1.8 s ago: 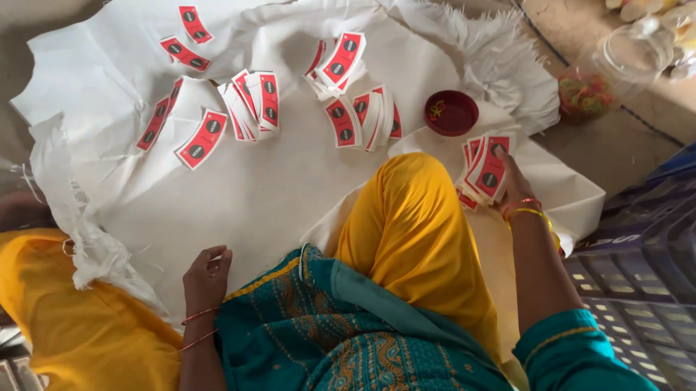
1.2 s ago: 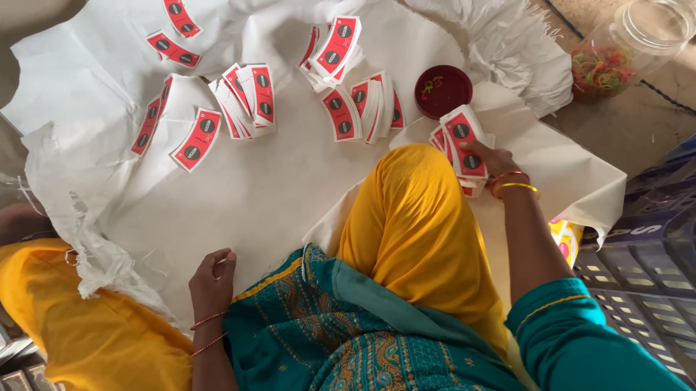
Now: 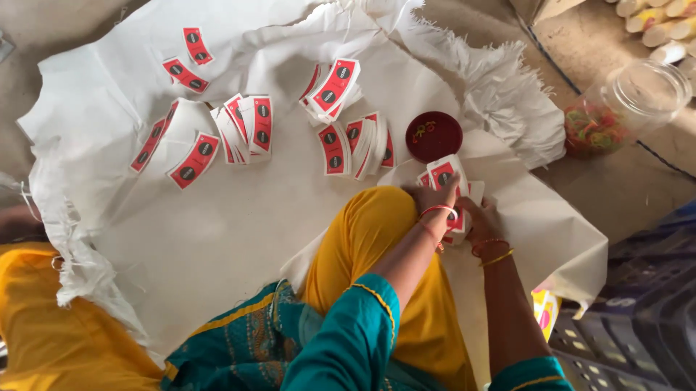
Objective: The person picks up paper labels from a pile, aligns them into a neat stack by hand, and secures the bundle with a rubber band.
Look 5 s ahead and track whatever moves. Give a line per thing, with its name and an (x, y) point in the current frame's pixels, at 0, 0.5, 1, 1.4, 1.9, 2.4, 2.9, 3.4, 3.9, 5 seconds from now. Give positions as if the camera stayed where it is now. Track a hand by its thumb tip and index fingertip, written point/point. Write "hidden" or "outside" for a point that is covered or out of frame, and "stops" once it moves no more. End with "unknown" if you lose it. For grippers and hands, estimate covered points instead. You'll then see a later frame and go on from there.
thick stack of red and white labels: (448, 193) (461, 210) (395, 229) (210, 344) (162, 345) (199, 330) (217, 301) (209, 298) (175, 317) (203, 298)
left hand: (464, 167)/(418, 186) (481, 190)/(455, 201) (335, 320)/(246, 259) (217, 325)/(212, 314) (176, 373)/(115, 322) (212, 343)/(169, 297) (224, 333)/(202, 284) (224, 328)/(189, 277) (242, 325)/(180, 285) (238, 321)/(192, 276)
right hand: (463, 199)/(462, 193) (468, 214)/(457, 204) (438, 227)/(427, 189) (232, 342)/(222, 317) (196, 356)/(145, 307) (226, 350)/(182, 289) (262, 320)/(227, 264) (252, 318)/(216, 260) (179, 363)/(148, 288) (243, 323)/(207, 268)

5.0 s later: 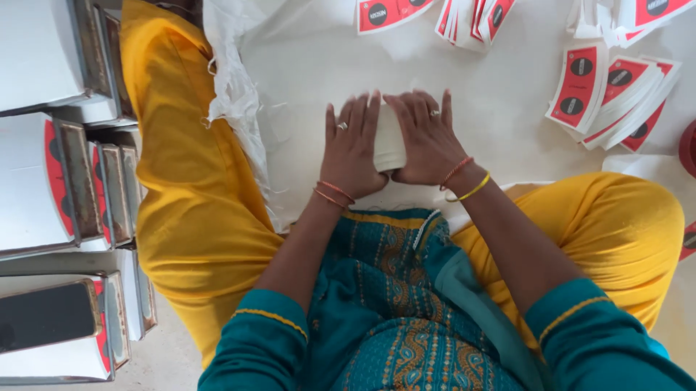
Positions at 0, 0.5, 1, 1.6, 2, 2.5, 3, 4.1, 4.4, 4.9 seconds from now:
single red label: (688, 240) (688, 240) (688, 240) (688, 240) (688, 240) (688, 240) outside (317, 249) (315, 214) hidden
left hand: (387, 174)/(374, 101) (398, 180)/(364, 100) (395, 177)/(359, 102) (402, 171)/(380, 97) (396, 173)/(383, 97) (385, 168)/(370, 94) (390, 166)/(377, 97) (360, 183)/(357, 104) (351, 184)/(362, 107) (360, 194)/(358, 105)
right hand: (389, 178)/(389, 101) (359, 190)/(377, 92) (379, 181)/(416, 78) (388, 177)/(393, 94) (405, 186)/(408, 101) outside (683, 236)/outside (403, 197)/(400, 194) (367, 186)/(369, 186) (366, 189)/(363, 174)

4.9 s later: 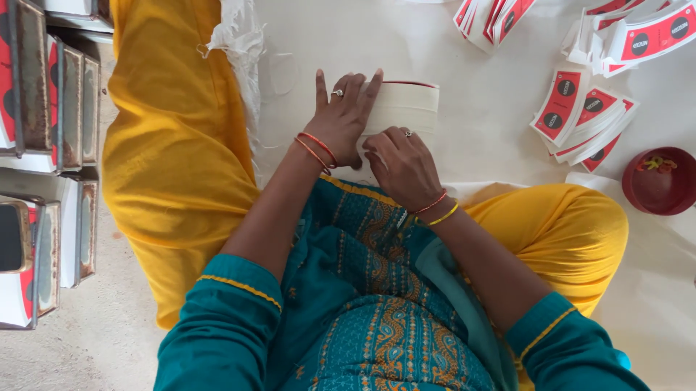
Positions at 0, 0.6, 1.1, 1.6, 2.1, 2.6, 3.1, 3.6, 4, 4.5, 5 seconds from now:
fanned bunch of red labels: (493, 20) (493, 20) (493, 20) outside outside (474, 9) (497, 73) (538, 40) (484, 60) (484, 61) (473, 61)
left hand: (355, 166)/(374, 73) (355, 152)/(373, 88) (370, 146)/(391, 73) (376, 148)/(395, 75) (377, 144)/(397, 70) stops
right hand: (370, 160)/(372, 144) (403, 165)/(412, 86) (428, 118)/(459, 45) outside outside outside (498, 35)/(527, 9) (531, 47)/(576, 10) (488, 68)/(508, 46) (487, 70)/(516, 51) (488, 81)/(502, 52)

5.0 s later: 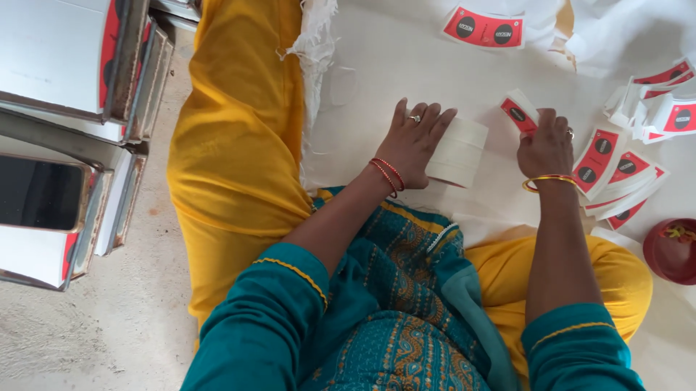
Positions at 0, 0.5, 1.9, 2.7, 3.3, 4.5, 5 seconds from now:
fanned bunch of red labels: (521, 115) (546, 119) (441, 190) (442, 184) hidden hidden hidden
left hand: (419, 174)/(450, 109) (417, 176)/(448, 112) (384, 186)/(437, 112) (397, 182)/(438, 106) (405, 183)/(446, 114) (417, 190)/(461, 117) (415, 191)/(459, 121)
right hand: (530, 136)/(548, 112) (529, 130)/(565, 114) (447, 201)/(450, 190) (439, 201)/(466, 120) (444, 205)/(472, 123) (448, 205)/(484, 126) (546, 173)/(501, 166)

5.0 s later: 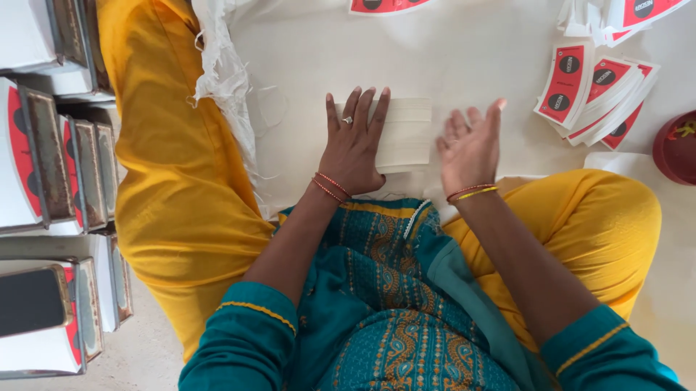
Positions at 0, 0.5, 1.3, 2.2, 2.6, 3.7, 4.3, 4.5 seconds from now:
small bunch of red labels: (565, 83) (565, 83) (565, 83) (549, 74) (514, 88) (486, 50) (485, 62) (448, 93)
left hand: (373, 171)/(383, 89) (377, 175)/(386, 90) (390, 167)/(385, 89) (377, 169)/(378, 85) (376, 168)/(378, 86) (374, 167)/(375, 86) (367, 167)/(375, 88) (360, 168)/(373, 88)
right hand: (498, 107)/(462, 111) (475, 114)/(441, 117) (378, 128)/(398, 84) (538, 77)/(602, 64) (511, 98)/(532, 80) (486, 75)/(506, 60) (485, 83)/(506, 71) (477, 98)/(487, 87)

